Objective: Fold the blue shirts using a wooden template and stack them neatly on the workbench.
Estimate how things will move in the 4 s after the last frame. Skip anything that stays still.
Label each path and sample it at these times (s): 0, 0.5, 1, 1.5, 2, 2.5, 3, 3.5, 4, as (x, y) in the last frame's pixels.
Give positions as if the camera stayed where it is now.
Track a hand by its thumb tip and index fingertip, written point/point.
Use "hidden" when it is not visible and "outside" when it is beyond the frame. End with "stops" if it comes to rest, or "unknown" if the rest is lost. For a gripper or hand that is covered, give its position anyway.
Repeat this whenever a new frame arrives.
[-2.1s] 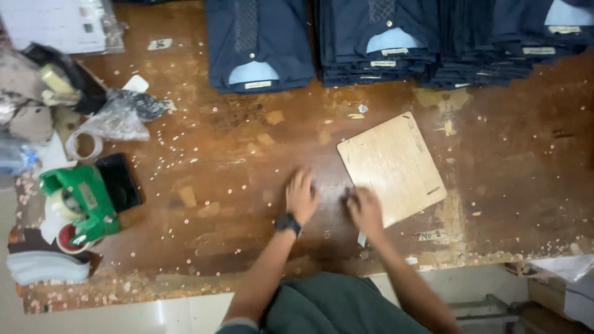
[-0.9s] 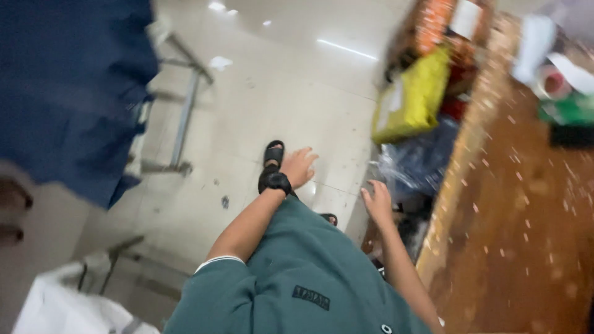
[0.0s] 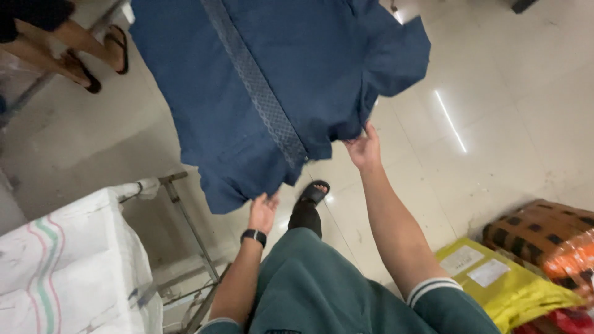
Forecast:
navy blue shirt: (269, 88) (339, 150) (395, 183) (475, 249) (517, 46) (484, 70) (536, 97) (523, 129) (529, 119)
left hand: (266, 191)/(265, 192) (320, 200)/(313, 203) (320, 168)/(306, 150) (369, 204)/(354, 204) (355, 99)/(341, 99) (414, 59)/(419, 43) (440, 66)/(446, 48) (464, 81)/(463, 66) (446, 89)/(452, 72)
right hand: (368, 122)/(362, 118) (445, 224)/(456, 220) (431, 256)/(436, 244) (534, 305)/(544, 298) (489, 20)/(504, 1) (455, 177)/(476, 177) (538, 162)/(559, 171) (588, 188)/outside (512, 192)/(530, 193)

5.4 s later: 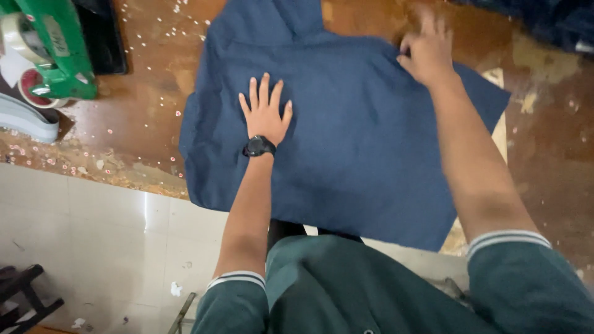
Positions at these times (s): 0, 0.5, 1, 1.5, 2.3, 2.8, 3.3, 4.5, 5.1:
wooden folding board: (498, 130) (498, 130) (498, 130) (498, 130) (499, 151) (513, 149) (547, 160) (232, 106) (232, 106)
navy blue shirt: (339, 135) (351, 141) (340, 140) (324, 151) (342, 166) (351, 174) (309, 169) (317, 161) (326, 210)
left hand: (290, 102)/(282, 82) (289, 104)/(281, 84) (253, 113)/(244, 92) (214, 126)/(203, 104) (276, 177)/(276, 157) (292, 184)/(292, 162) (274, 181)/(273, 160) (142, 182)/(125, 171) (203, 246)/(201, 236)
right hand: (398, 59)/(408, 48) (537, 72)/(570, 55) (394, 157)/(413, 139) (368, 181)/(388, 162) (493, 172)/(503, 166) (507, 176)/(518, 185) (564, 212)/(581, 214) (383, 258)/(392, 256) (384, 271)/(379, 262)

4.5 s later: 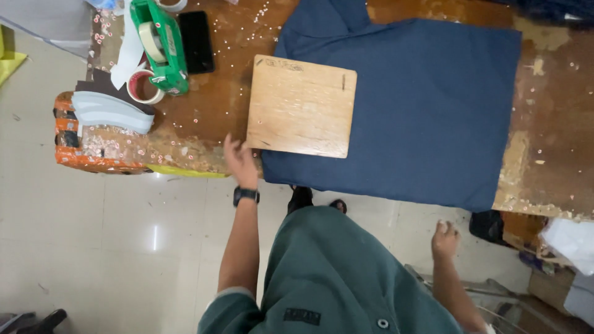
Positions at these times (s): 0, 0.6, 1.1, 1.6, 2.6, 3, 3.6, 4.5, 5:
navy blue shirt: (394, 111) (410, 148) (420, 107) (420, 79) (411, 69) (395, 107) (405, 117) (401, 105) (386, 123)
left hand: (243, 148)/(229, 141) (285, 216)/(279, 210) (300, 96)/(292, 86) (358, 117)/(362, 99) (298, 65)/(292, 50) (330, 79)/(323, 62) (354, 117)/(348, 105) outside (499, 178)/(507, 151)
right hand: (443, 224)/(449, 224) (457, 217)/(449, 212) (498, 152)/(503, 150) (459, 155)/(474, 150) (508, 115)/(512, 95) (464, 146)/(480, 124) (454, 136)/(465, 118) (528, 119)/(540, 109) (503, 108)/(509, 99)

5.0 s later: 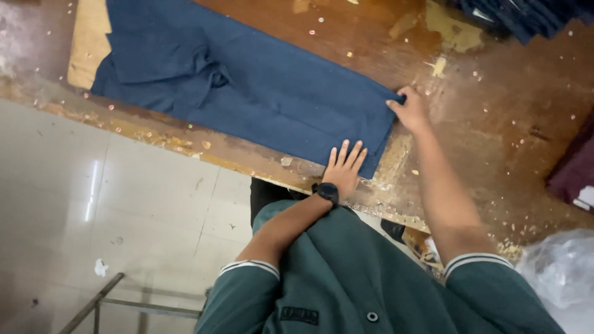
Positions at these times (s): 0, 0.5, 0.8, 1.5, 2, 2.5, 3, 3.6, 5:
wooden folding board: (90, 45) (90, 45) (90, 45) (90, 45) (90, 45) (147, 67) (203, 109) (208, 108) (235, 118)
navy blue shirt: (246, 88) (222, 82) (221, 83) (159, 45) (146, 49) (89, 25) (143, 51) (149, 48) (148, 48)
left hand: (357, 178)/(366, 149) (269, 138)/(273, 140) (269, 153)/(247, 142) (134, 101)/(148, 99) (63, 82)/(74, 91) (38, 112)/(41, 107) (119, 125)/(114, 124) (120, 117)/(123, 113) (98, 53)/(85, 29)
right hand: (388, 101)/(398, 92) (300, 79)/(298, 60) (331, 119)/(311, 108) (96, 28)/(102, 25) outside outside (210, 62)/(213, 52) (218, 60)/(219, 50) (212, 127)/(216, 132)

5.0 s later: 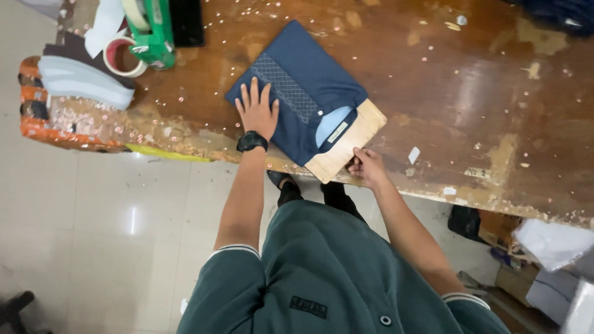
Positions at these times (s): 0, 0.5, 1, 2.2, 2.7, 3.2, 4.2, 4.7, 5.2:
wooden folding board: (351, 141) (424, 164) (439, 86) (438, 105) stops
navy blue shirt: (295, 93) (296, 93) (293, 89) outside outside outside hidden hidden hidden
left hand: (278, 103)/(270, 85) (287, 114)/(278, 96) (302, 139)/(286, 127) outside outside (322, 162)/(320, 138) outside outside outside
right hand: (358, 150)/(357, 154) (471, 194)/(467, 196) (397, 94)/(398, 84) outside outside (346, 145)/(341, 129) outside outside outside

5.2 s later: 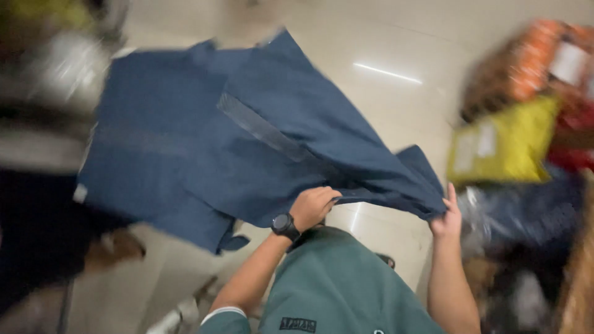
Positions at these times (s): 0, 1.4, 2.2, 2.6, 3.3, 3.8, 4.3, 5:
navy blue shirt: (302, 148) outside outside outside outside outside outside outside
left hand: (336, 201)/(339, 196) outside outside outside outside outside outside outside
right hand: (437, 200)/(446, 185) outside outside outside outside outside outside outside

